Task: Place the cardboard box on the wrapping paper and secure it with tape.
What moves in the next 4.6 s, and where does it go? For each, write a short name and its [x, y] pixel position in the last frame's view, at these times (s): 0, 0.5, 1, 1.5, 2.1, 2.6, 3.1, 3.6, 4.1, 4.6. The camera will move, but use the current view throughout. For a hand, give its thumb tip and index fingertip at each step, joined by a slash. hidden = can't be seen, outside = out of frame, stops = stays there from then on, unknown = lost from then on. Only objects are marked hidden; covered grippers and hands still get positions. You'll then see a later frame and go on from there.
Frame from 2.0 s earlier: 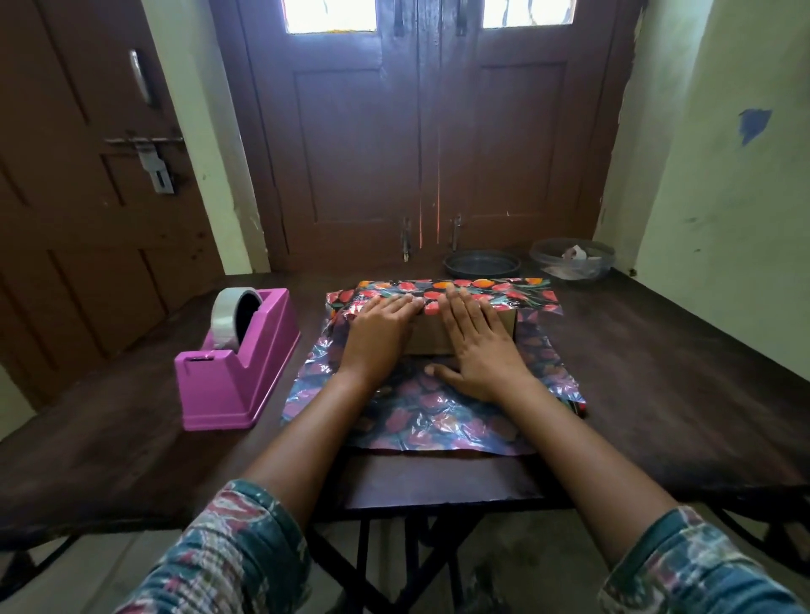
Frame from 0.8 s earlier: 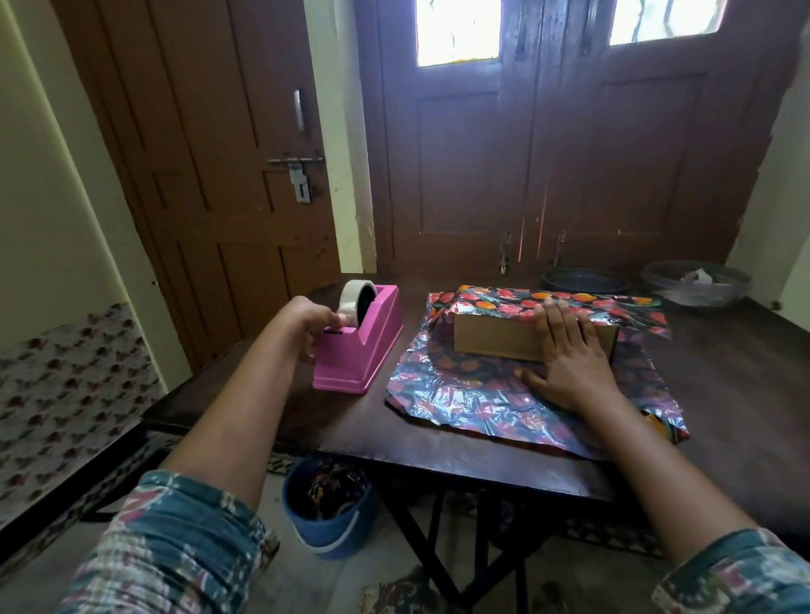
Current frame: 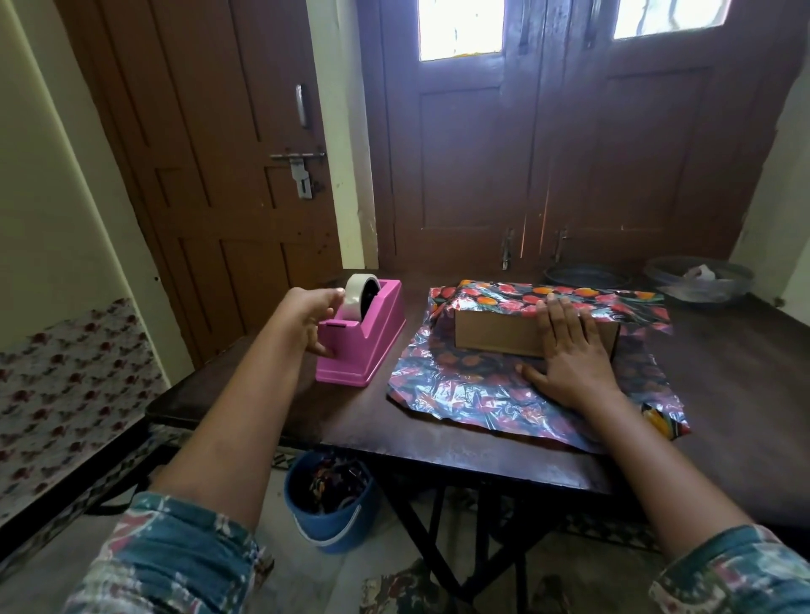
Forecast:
strip of clear tape: [343, 301] [329, 338] [312, 355] [503, 312] [523, 315] [523, 311] hidden hidden hidden hidden
left hand: [345, 293]/[343, 307] [332, 339]/[329, 345] [318, 349]/[311, 363] [507, 302]/[507, 325] [519, 307]/[511, 338] [522, 312]/[519, 312] [499, 316]/[495, 290] [494, 316]/[493, 297] [483, 320]/[488, 297] [371, 278]/[373, 281]
right hand: [516, 361]/[540, 300] [517, 362]/[540, 298] [516, 361]/[540, 299] [517, 363]/[541, 305] [518, 360]/[541, 299] [515, 358]/[542, 297] [514, 359]/[541, 294] [514, 330]/[528, 291] [483, 336]/[505, 282] [477, 349]/[501, 291]

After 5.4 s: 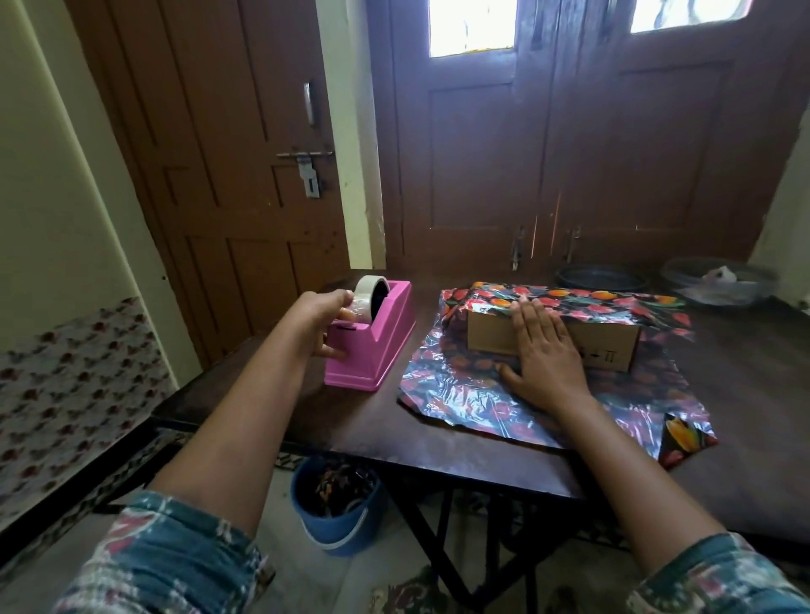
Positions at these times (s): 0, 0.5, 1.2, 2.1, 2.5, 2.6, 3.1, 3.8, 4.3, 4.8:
tulip-print wrapping paper: [519, 390] [524, 390] [528, 394] [534, 397] [530, 396] [529, 397] [530, 398] [528, 395] [535, 389] [533, 386]
strip of clear tape: [356, 305] [345, 313] [341, 341] [482, 290] [483, 308] [484, 308] [474, 317] hidden hidden hidden
left hand: [356, 296]/[356, 314] [340, 306]/[330, 317] [343, 336]/[340, 353] [484, 283]/[478, 309] [487, 300]/[476, 325] [487, 299]/[475, 325] [479, 319]/[453, 333] [457, 298]/[463, 281] [488, 307]/[495, 303] [486, 310]/[494, 299]
right hand: [491, 357]/[514, 297] [495, 360]/[515, 300] [492, 356]/[514, 299] [494, 356]/[516, 296] [496, 357]/[516, 297] [496, 357]/[515, 297] [494, 354]/[515, 295] [493, 354]/[516, 295] [533, 320]/[551, 270] [573, 363]/[606, 301]

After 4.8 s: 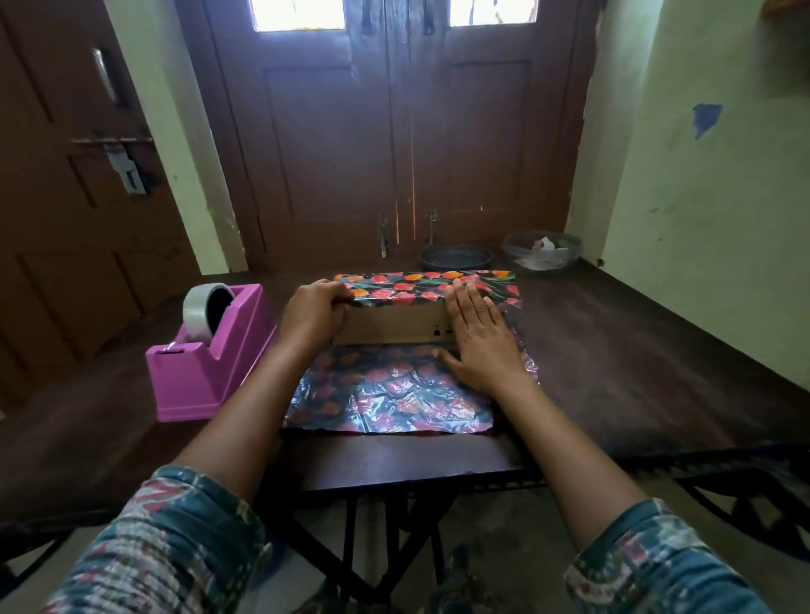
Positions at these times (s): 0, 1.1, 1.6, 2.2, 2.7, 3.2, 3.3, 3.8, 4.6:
brown cardboard box: [399, 322] [399, 320] [400, 320] [400, 320] [399, 320] [415, 320] [409, 321] stops
tulip-print wrapping paper: [399, 372] [396, 368] [396, 368] [398, 368] [396, 368] [406, 373] [410, 372] stops
strip of clear tape: hidden hidden [167, 325] [166, 365] [130, 375] [406, 287] [432, 268] [434, 282] [429, 306]
left hand: [344, 304]/[351, 291] [187, 319]/[186, 334] [155, 330]/[156, 330] [165, 369]/[162, 388] [129, 363]/[130, 375] [409, 282]/[409, 294] [432, 260]/[435, 274] [434, 275]/[440, 287] [429, 303]/[416, 330]

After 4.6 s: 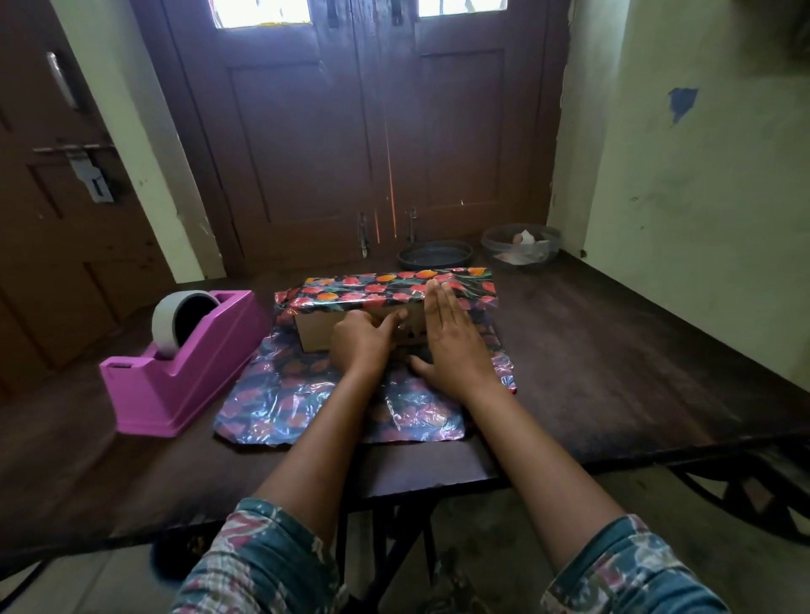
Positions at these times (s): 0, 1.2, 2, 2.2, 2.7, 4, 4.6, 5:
brown cardboard box: [377, 323] [373, 328] [381, 331] [389, 336] [398, 348] [396, 370] [386, 366] [389, 368]
tulip-print wrapping paper: [390, 380] [380, 379] [414, 374] [413, 366] [419, 368] [399, 372] [385, 370] [395, 377]
left hand: [402, 305]/[389, 333] [345, 278]/[335, 272] [354, 320]/[347, 332] [348, 343]/[349, 349] [361, 367]/[384, 301] [404, 312]/[356, 325] [383, 289]/[361, 329] [342, 327]/[333, 316]
right hand: [406, 349]/[433, 277] [410, 349]/[425, 281] [386, 315]/[408, 291] [403, 318]/[398, 286] [437, 312]/[458, 318] [398, 309]/[411, 311] [391, 313]/[413, 332] [410, 311]/[418, 302]

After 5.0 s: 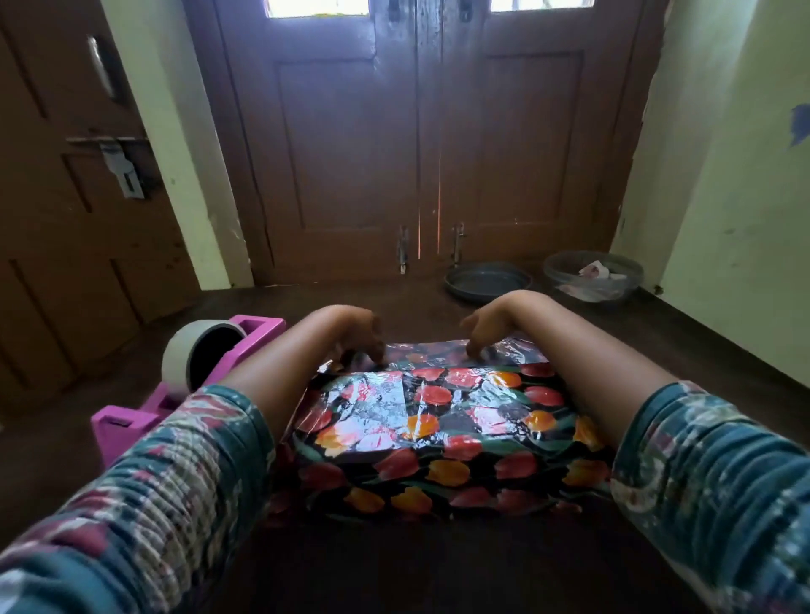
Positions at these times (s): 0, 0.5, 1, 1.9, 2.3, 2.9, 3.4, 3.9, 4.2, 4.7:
brown cardboard box: [443, 433] [443, 433] [443, 433] [428, 423] [436, 408] [434, 389] [432, 391] [435, 388] [440, 387] [443, 385]
tulip-print wrapping paper: [443, 433] [440, 427] [448, 400] [430, 472] [439, 452] [436, 421] [435, 422] [439, 420] [444, 419] [445, 418]
left hand: [384, 367]/[372, 350] [373, 359]/[360, 346] [328, 295]/[341, 295] [314, 418]/[339, 411] [392, 445]/[416, 391] [403, 405]/[413, 360] [403, 399]/[412, 358] [275, 362]/[283, 351] [145, 376]/[141, 393] [140, 389]/[141, 408]
right hand: [467, 355]/[472, 340] [483, 346]/[482, 331] [505, 297]/[501, 287] [468, 483]/[463, 372] [474, 445]/[455, 395] [436, 427]/[443, 346] [432, 425]/[442, 360] [440, 426]/[449, 373] stops

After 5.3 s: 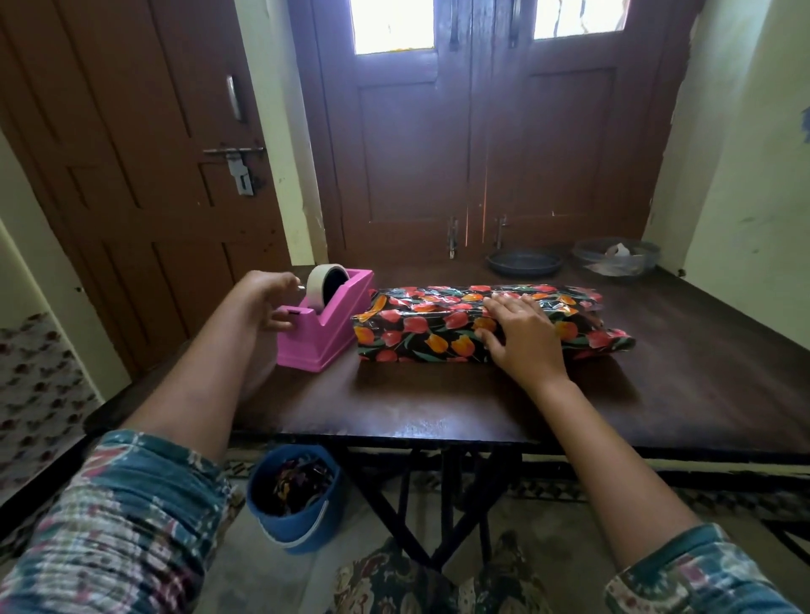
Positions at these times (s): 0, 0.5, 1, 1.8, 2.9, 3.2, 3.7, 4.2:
strip of clear tape: [301, 286] [292, 296] [287, 316] [459, 292] [463, 304] [457, 309] hidden hidden
left hand: [303, 284]/[303, 290] [290, 293]/[291, 302] [291, 319]/[284, 332] [458, 287]/[459, 307] [472, 299]/[439, 300] [462, 310]/[420, 315] [468, 317]/[466, 295] [436, 321]/[441, 298]

